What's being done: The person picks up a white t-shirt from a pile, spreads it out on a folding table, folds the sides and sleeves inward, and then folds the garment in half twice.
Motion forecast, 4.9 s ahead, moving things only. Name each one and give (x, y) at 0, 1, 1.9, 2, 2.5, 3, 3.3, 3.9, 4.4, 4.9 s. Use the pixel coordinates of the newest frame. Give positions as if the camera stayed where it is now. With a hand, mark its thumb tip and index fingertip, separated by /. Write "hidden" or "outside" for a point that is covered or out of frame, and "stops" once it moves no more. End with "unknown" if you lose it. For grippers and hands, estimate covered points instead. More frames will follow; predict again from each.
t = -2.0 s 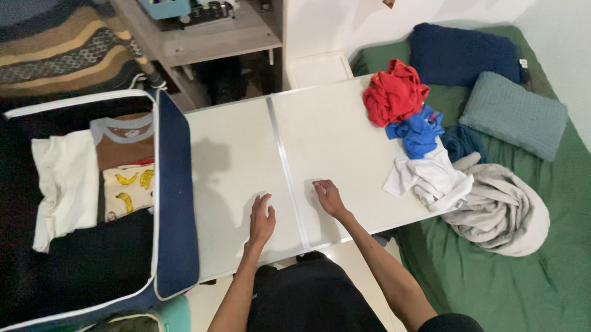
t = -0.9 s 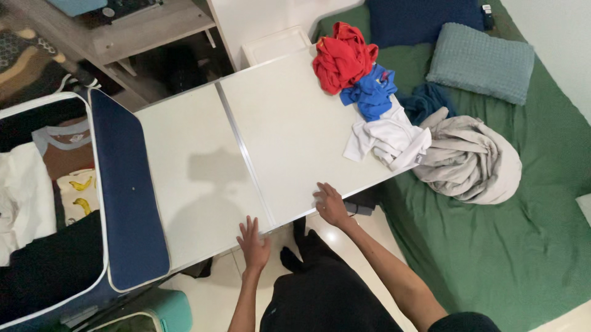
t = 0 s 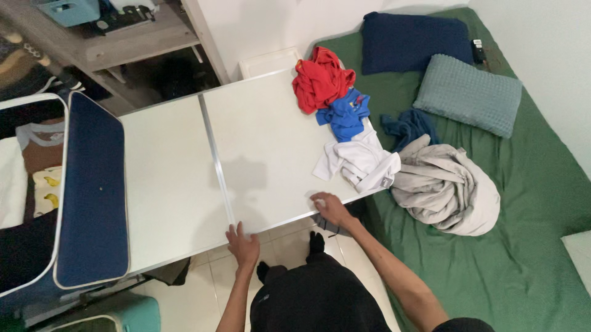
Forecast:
white collared t-shirt: (358, 163) (322, 163) (289, 175) (279, 175) (245, 179) (211, 176) (217, 175) (219, 182) (201, 177) (231, 172)
left hand: (253, 232)/(239, 220) (282, 221)/(272, 210) (273, 202)/(270, 194) (262, 194)/(258, 188) (241, 164)/(230, 156) (186, 146)/(177, 152) (195, 170)/(176, 154) (172, 197)/(164, 203) (185, 164)/(186, 156) (239, 195)/(227, 172)
right hand: (316, 204)/(312, 199) (324, 187)/(330, 179) (301, 170)/(295, 179) (297, 170)/(292, 179) (271, 168)/(263, 153) (245, 167)/(241, 159) (262, 146)/(258, 150) (274, 144)/(276, 150) (242, 158)/(247, 121) (251, 170)/(231, 159)

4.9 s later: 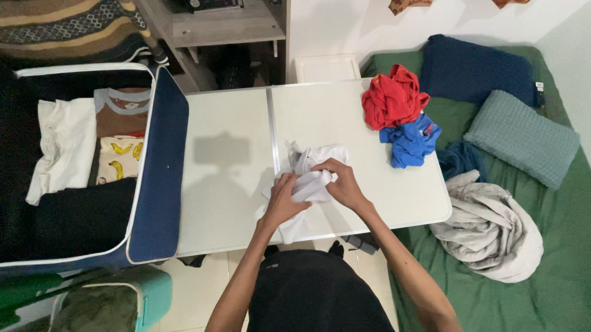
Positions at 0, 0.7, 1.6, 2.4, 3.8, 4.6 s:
white collared t-shirt: (310, 183) (320, 179) (314, 192) (295, 199) (271, 90) (270, 149)
left hand: (311, 205)/(302, 180) (295, 190)/(288, 187) (253, 220)/(241, 215) (231, 210)/(234, 214) (188, 140)/(188, 128) (214, 232)/(208, 216)
right hand: (330, 184)/(314, 170) (371, 145)/(368, 139) (371, 185)/(371, 171) (353, 190)/(347, 196) (352, 123)/(358, 119) (354, 207)/(354, 203)

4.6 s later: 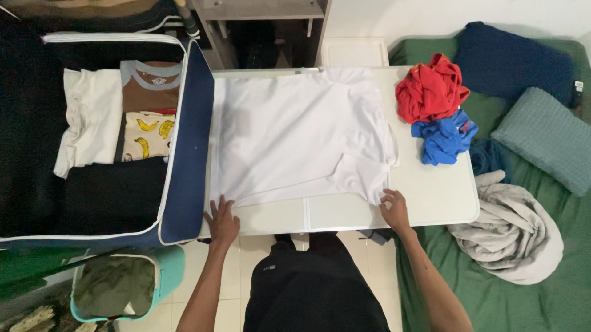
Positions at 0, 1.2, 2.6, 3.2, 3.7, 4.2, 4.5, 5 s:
white collared t-shirt: (297, 136) (304, 151) (313, 162) (315, 164) (312, 163) (307, 161) stops
left hand: (235, 218)/(230, 201) (285, 236)/(276, 213) (261, 236)/(249, 225) (273, 229)/(262, 216) (273, 232)/(263, 217) (274, 221)/(269, 211) (302, 198)/(302, 191) (351, 163)/(353, 161)
right hand: (381, 203)/(381, 198) (389, 213)/(382, 198) (422, 185)/(419, 181) (410, 190)/(414, 187) (408, 175)/(403, 181) (405, 164)/(402, 164) (379, 183)/(378, 172) (402, 165)/(398, 160)

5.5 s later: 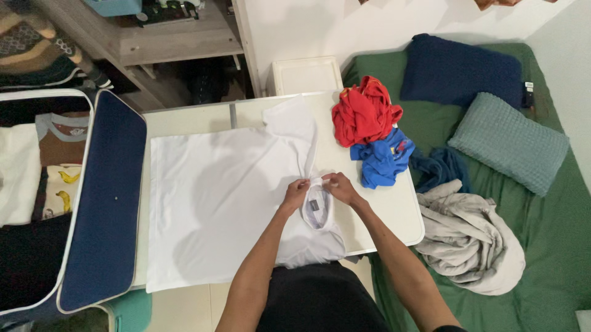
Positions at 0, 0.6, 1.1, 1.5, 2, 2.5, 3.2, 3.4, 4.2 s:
left hand: (310, 182)/(310, 180) (313, 173)/(311, 173) (315, 175)/(313, 173) (317, 189)/(308, 179) (321, 195)/(325, 188) (277, 220)/(276, 205) (216, 213)/(205, 201) (203, 201)/(194, 190) (200, 177)/(187, 160)
right hand: (325, 187)/(324, 179) (327, 173)/(327, 175) (327, 169)/(327, 176) (341, 175)/(341, 174) (358, 184)/(352, 187) (348, 171)/(346, 168) (335, 165)/(337, 156) (316, 157)/(315, 149) (285, 140)/(289, 128)

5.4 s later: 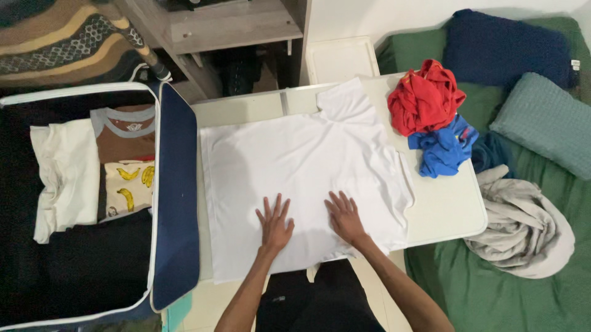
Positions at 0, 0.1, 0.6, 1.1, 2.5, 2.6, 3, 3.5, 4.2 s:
white collared t-shirt: (303, 188) (302, 188) (306, 187) (309, 183) (313, 191) (310, 189) (316, 191) (315, 189) (316, 195)
left hand: (291, 220)/(286, 200) (278, 224)/(272, 205) (277, 258)/(268, 241) (283, 283)/(276, 264) (240, 274)/(227, 263) (237, 269)/(221, 261) (233, 263)/(204, 262) (233, 257)/(212, 265) (225, 277)/(224, 272)
right hand: (332, 216)/(327, 200) (352, 217)/(348, 203) (403, 231)/(415, 222) (390, 239)/(383, 253) (413, 208)/(419, 205) (416, 202)/(416, 199) (417, 202)/(420, 193) (407, 224)/(417, 222) (406, 244)/(418, 243)

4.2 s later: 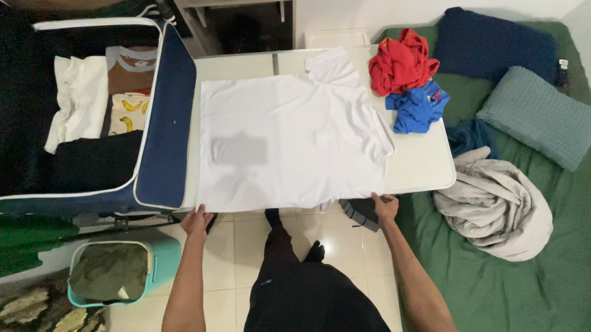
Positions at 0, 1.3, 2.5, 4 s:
left hand: (203, 202)/(203, 200) (201, 211)/(201, 204) (237, 213)/(230, 200) (204, 206)/(197, 206)
right hand: (371, 190)/(384, 193) (375, 189)/(375, 201) (364, 203)/(368, 187) (374, 196)/(376, 199)

